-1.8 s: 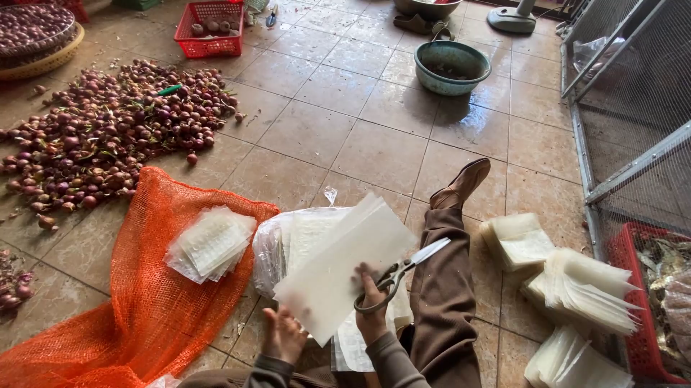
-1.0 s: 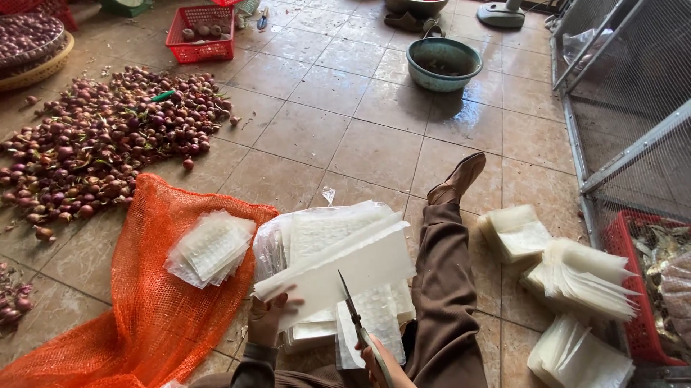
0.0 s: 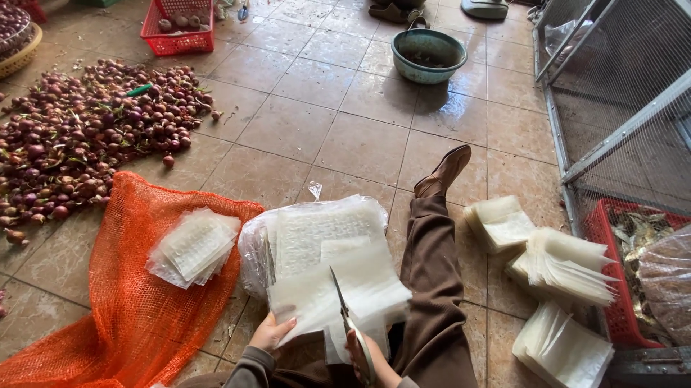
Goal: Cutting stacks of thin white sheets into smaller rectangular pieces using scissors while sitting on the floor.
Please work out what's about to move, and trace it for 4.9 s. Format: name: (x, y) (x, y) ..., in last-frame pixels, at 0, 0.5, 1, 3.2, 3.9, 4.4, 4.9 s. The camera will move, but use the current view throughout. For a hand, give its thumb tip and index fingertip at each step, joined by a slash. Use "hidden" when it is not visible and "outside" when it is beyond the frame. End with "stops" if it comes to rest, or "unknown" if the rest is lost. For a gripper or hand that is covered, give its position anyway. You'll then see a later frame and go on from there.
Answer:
metal scissors: (347, 315) (341, 338) (403, 313) (331, 257) (188, 198) (211, 203) (283, 149)
narrow stack of white sheets: (337, 293) (285, 297) (351, 267) (200, 233) (196, 237) (197, 233) (208, 229)
left hand: (295, 322)/(294, 306) (271, 318)/(269, 307) (333, 255)/(322, 232) (177, 214)/(161, 198) (183, 251)/(163, 245) (194, 249)/(159, 251) (133, 304)/(100, 307)
right hand: (355, 325)/(346, 350) (349, 321)/(340, 354) (385, 324)/(375, 326) (312, 281)/(314, 267) (203, 212)/(203, 200) (210, 216)/(227, 213) (272, 165)/(275, 163)

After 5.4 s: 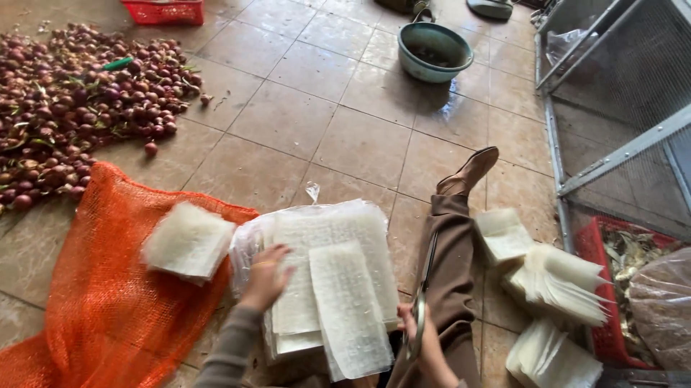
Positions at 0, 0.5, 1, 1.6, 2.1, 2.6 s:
metal scissors: (420, 296) (383, 320) (377, 343) (347, 355) (348, 341) (346, 333)
narrow stack of white sheets: (349, 309) (348, 324) (289, 255) (305, 277) (326, 288) (328, 300)
left hand: (292, 268)/(292, 249) (337, 286)/(323, 275) (226, 290)/(219, 268) (251, 333)/(239, 320) (265, 335)/(260, 318) (275, 336)/(270, 315)
right hand: (403, 310)/(402, 307) (380, 354)/(393, 335) (381, 366)/(371, 370) (360, 372)/(342, 366) (353, 380)/(348, 374) (350, 359)/(346, 363)

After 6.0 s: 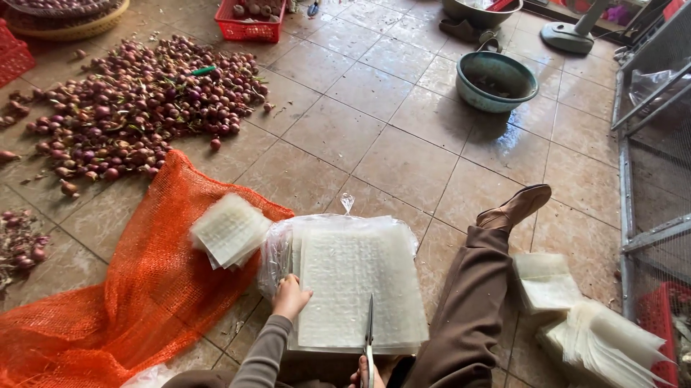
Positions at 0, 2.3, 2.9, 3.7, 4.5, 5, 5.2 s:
metal scissors: (369, 338) (360, 380) (349, 343) (355, 364) (351, 374) (355, 338) (349, 337)
stack of thin white sheets: (354, 286) (330, 264) (329, 261) (343, 285) (331, 297) (341, 312) (337, 312)
left hand: (310, 291)/(296, 282) (287, 291)/(275, 279) (283, 295)/(273, 280) (289, 329)/(282, 311) (278, 333)/(274, 314) (288, 352)/(282, 328) (288, 349)/(284, 327)
right hand: (367, 355)/(356, 364) outside (366, 339)/(342, 375) (356, 380)/outside (374, 378)/outside (385, 349)/(345, 375) (363, 347)/(329, 346)

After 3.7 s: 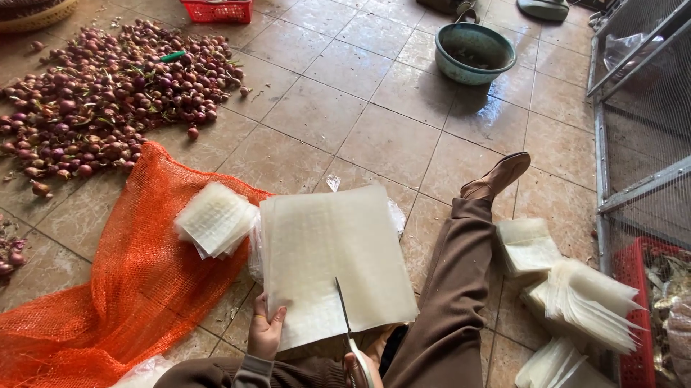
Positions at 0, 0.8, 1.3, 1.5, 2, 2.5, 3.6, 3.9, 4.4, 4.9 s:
metal scissors: (351, 338) (347, 348) (349, 313) (343, 314) (338, 287) (353, 263) (343, 326) (341, 323) (346, 315) (339, 306)
stack of thin white sheets: (335, 265) (324, 277) (334, 291) (330, 292) (319, 283) (308, 295) (311, 260) (319, 272) (331, 279) (314, 285)
left hand: (285, 310)/(276, 293) (274, 314)/(269, 297) (285, 332)/(278, 310) (285, 329)/(280, 310) (281, 320)/(276, 301) (281, 331)/(278, 310) (243, 293)/(247, 284) (268, 302)/(259, 286) (277, 304)/(276, 288) (282, 309)/(277, 288)
right hand: (353, 353)/(344, 368) (370, 349)/(349, 385) (379, 321)/(341, 348) (357, 321)/(324, 324) (345, 288)/(323, 306) (362, 257)/(332, 261) (360, 351)/(344, 350) (346, 350)/(344, 358) (355, 339)/(345, 349) (341, 322)/(343, 340)

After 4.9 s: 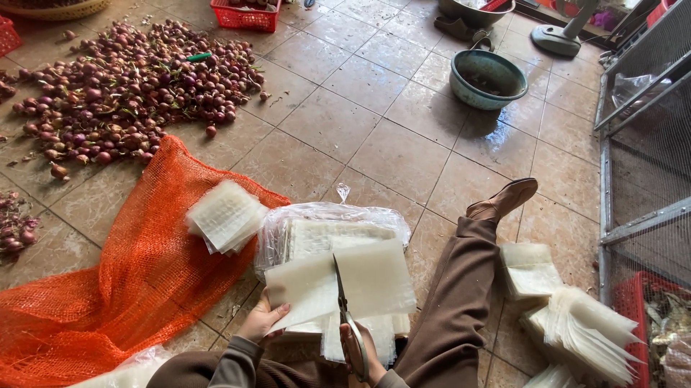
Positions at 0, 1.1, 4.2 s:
metal scissors: (343, 306) (397, 327) (341, 318)
stack of thin white sheets: (318, 285) (360, 277) (226, 217)
narrow stack of white sheets: (369, 332) (369, 332) (333, 260)
left hand: (286, 306)/(282, 285) (330, 265)/(323, 244) (272, 285)/(273, 276)
right hand: (345, 321)/(344, 341) (384, 323)/(362, 330) (350, 346)/(336, 347)

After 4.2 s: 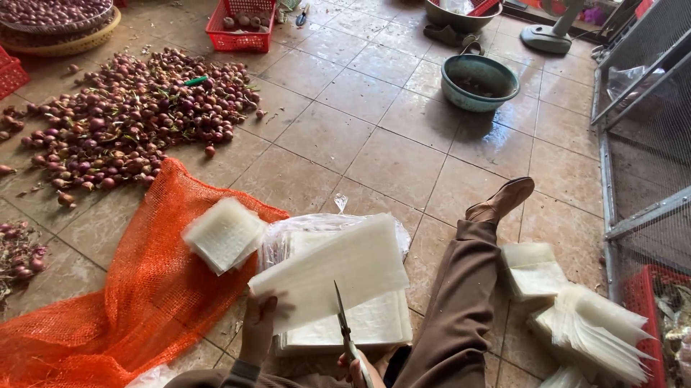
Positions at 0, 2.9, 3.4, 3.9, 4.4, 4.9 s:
metal scissors: (345, 330) hidden hidden (422, 313) (420, 266) (424, 241)
narrow stack of white sheets: (333, 272) (222, 225) (227, 222) (227, 229) stops
left hand: (274, 300)/(274, 291) (213, 228)/(188, 235) (213, 228)/(188, 231) (350, 270)/(339, 260) (343, 242)/(347, 239) (342, 263)/(350, 258)

